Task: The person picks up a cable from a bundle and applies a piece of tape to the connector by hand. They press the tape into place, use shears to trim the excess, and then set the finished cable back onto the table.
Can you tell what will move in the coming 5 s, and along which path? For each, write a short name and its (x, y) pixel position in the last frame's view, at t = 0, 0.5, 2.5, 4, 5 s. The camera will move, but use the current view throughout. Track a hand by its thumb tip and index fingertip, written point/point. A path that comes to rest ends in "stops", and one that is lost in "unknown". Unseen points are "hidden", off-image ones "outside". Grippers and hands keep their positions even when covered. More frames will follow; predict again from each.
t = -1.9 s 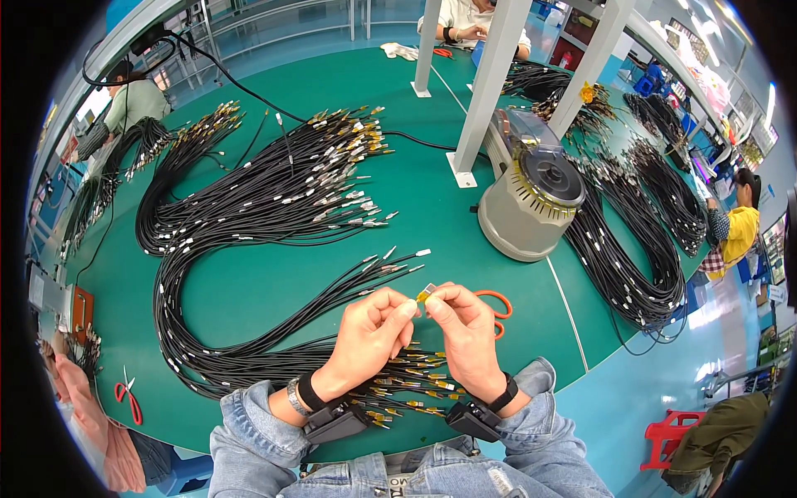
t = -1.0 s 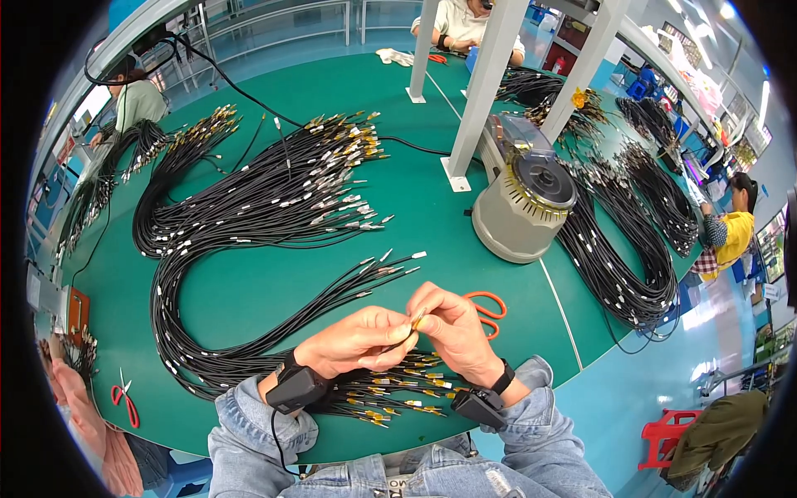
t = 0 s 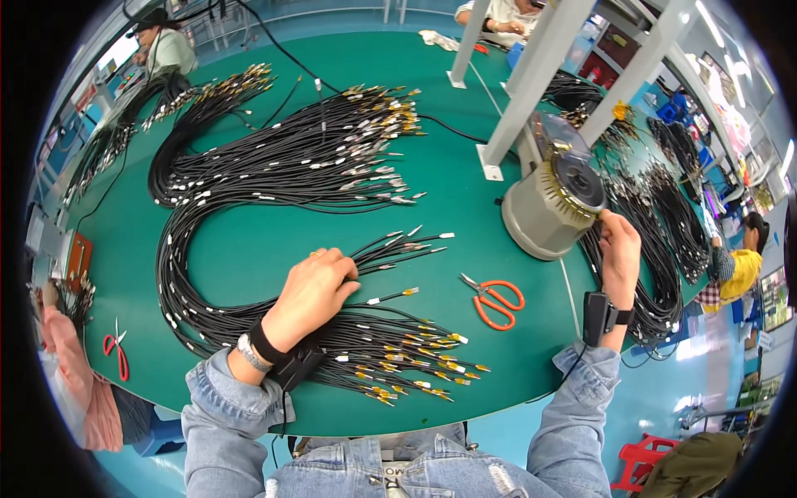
black cable with metal connector: hidden hidden (378, 284) (384, 285) (380, 324)
piece of yellow tape: (599, 217) (464, 244) hidden (389, 284) (389, 324)
left hand: (349, 287)/(349, 276) (363, 278)/(359, 272) (371, 293)/(365, 289) (368, 298)/(380, 284) (373, 327)/(371, 317)
right hand: (607, 212)/(602, 217) (472, 247)/(468, 250) unknown

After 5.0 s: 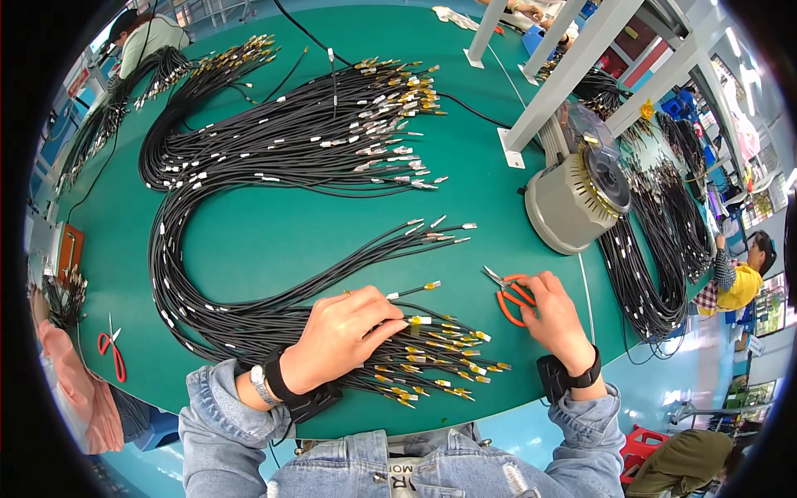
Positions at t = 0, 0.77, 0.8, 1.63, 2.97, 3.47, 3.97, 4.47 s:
orange-handled shears: (512, 295) (438, 398) (438, 399) (433, 396) (439, 388) (476, 320) (519, 251) (524, 258)
black cable with metal connector: (405, 321) (380, 379) (379, 380) (378, 379) (379, 377) (379, 371) (400, 299) (398, 286)
piece of yellow tape: (415, 321) hidden hidden hidden hidden hidden (405, 302) (405, 286)
left hand: (397, 324)/(395, 314) (367, 380)/(373, 376) (367, 381)/(373, 377) (369, 379)/(366, 376) (367, 373)/(367, 376) (372, 370)/(369, 369) (393, 303)/(400, 292) (388, 290)/(396, 275)
right hand: (529, 302)/(525, 280) (444, 416)/(427, 366) (443, 416)/(425, 368) (437, 408)/(421, 372) (441, 397)/(423, 365) (467, 336)/(455, 308) (513, 258)/(520, 237) (400, 302)/(398, 300)

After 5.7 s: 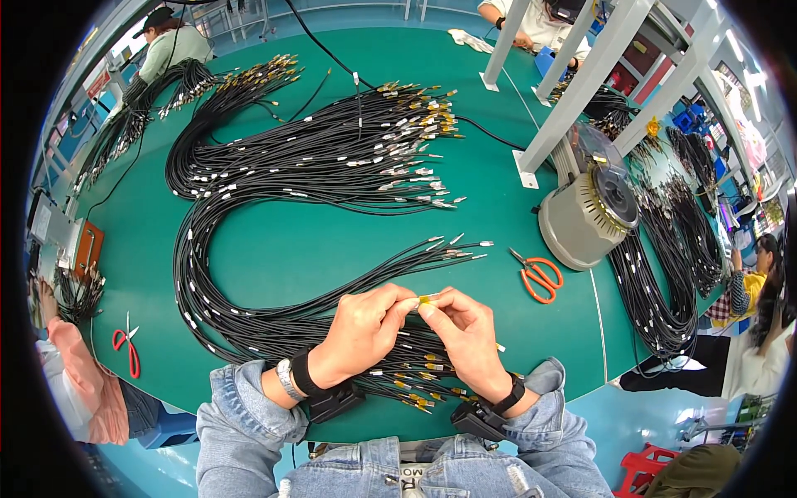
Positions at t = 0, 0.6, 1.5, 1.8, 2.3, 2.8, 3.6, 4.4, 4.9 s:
black cable with metal connector: (416, 301) (401, 303) (414, 318) (413, 306) (420, 317) hidden hidden hidden hidden
piece of yellow tape: (425, 300) (407, 301) (420, 317) (420, 304) (426, 318) hidden hidden hidden hidden
piece of yellow tape: hidden hidden hidden hidden hidden (635, 237) (630, 235) (528, 258) (523, 262)
left hand: (410, 303)/(411, 301) (397, 301)/(390, 309) (409, 315)/(409, 334) (409, 309)/(412, 329) (419, 323)/(417, 334) (408, 309)/(403, 297) (425, 300)/(428, 289) (449, 272)/(451, 261) (446, 268)/(449, 257)
right hand: (421, 310)/(422, 312) (414, 308)/(418, 309) (420, 322)/(421, 319) (425, 317)/(421, 310) (435, 312)/(433, 301) (643, 241)/(636, 241) (635, 240)/(628, 236) (539, 259)/(530, 261) unknown

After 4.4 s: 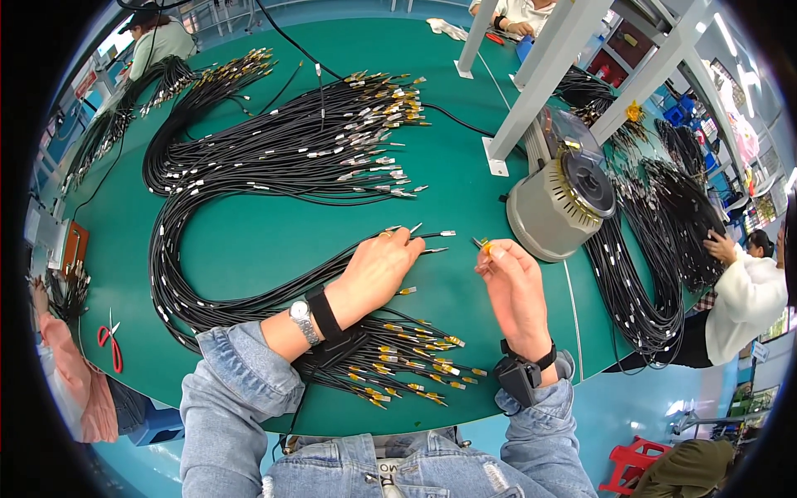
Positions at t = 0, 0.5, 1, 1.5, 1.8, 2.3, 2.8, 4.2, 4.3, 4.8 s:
black cable with metal connector: hidden hidden (423, 225) (435, 260) (428, 272) (427, 284) (428, 285) (430, 286) (429, 286) (423, 288)
piece of yellow tape: (486, 249) (479, 253) (472, 257) (465, 261) (449, 283) (433, 283) stops
left hand: (408, 263)/(409, 252) (405, 260)/(408, 248) (420, 245)/(421, 236) (431, 266)/(425, 265) (420, 281)/(416, 277) (412, 291)/(415, 287) (412, 291)/(414, 289) (411, 298)/(426, 277) (413, 296)/(425, 277) (419, 297)/(423, 291)

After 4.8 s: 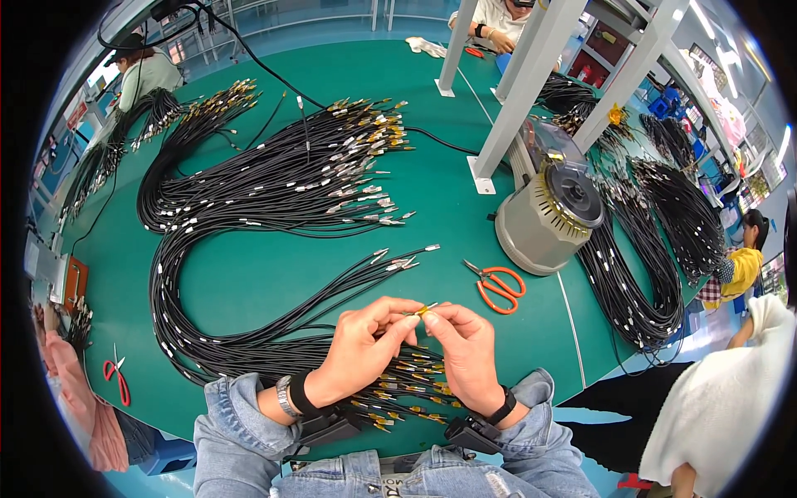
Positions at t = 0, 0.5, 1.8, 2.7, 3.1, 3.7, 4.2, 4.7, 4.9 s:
black cable with metal connector: (416, 314) (405, 308) (405, 319) (405, 319) (409, 322) (428, 340) (440, 356) stops
piece of yellow tape: (422, 311) (412, 304) (413, 316) (411, 317) (417, 318) (435, 338) (449, 354) stops
piece of yellow tape: hidden hidden hidden hidden hidden hidden (582, 228) (568, 237) (485, 280)
left hand: (413, 323)/(416, 317) (402, 316)/(400, 316) (400, 317)/(405, 331) (399, 310)/(403, 342) (410, 319)/(412, 346) (424, 346)/(420, 344) (391, 321)/(387, 304) (401, 291)/(397, 284) (411, 295)/(403, 289)
right hand: (429, 319)/(423, 318) (421, 322)/(417, 313) (417, 326)/(415, 322) (420, 322)/(414, 315) (419, 324)/(417, 322) (499, 280)/(485, 281) (589, 228)/(581, 235) (575, 238)/(569, 248) (494, 287)/(490, 295)

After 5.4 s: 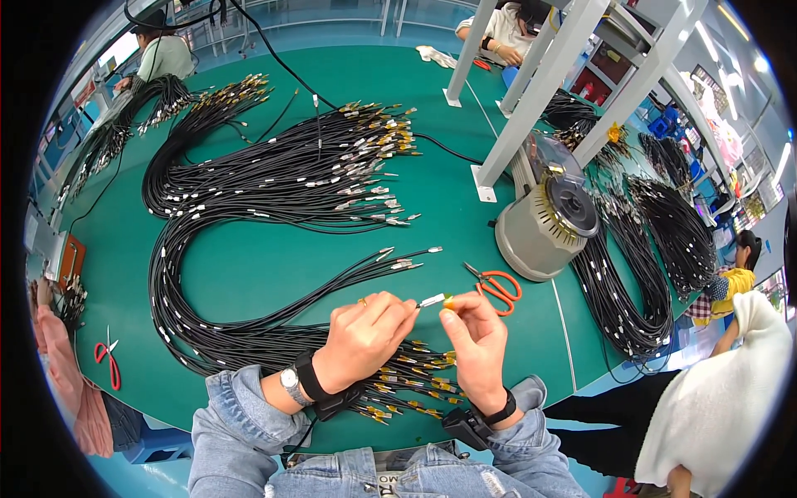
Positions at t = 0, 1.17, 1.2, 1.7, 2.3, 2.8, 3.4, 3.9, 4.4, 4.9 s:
piece of yellow tape: (450, 303) (467, 285) (468, 286) (434, 311) (432, 310) (437, 310) (431, 313) (430, 313) (423, 311) (424, 309)
left hand: (406, 313)/(406, 310) (407, 316)/(409, 303) (419, 316)/(421, 303) (419, 316)/(420, 308) (417, 319)/(419, 314) (414, 325)/(425, 306) (412, 322)/(421, 304) (418, 320)/(418, 312) (413, 316)/(409, 312) (411, 314)/(409, 315)
right hand: (442, 315)/(447, 305) (452, 303)/(467, 283) (451, 304)/(466, 284) (432, 323)/(435, 321) (433, 320)/(433, 319) (432, 319)/(434, 318) (435, 322)/(432, 316) (436, 321)/(430, 317) (430, 322)/(427, 314) (427, 319)/(424, 316)

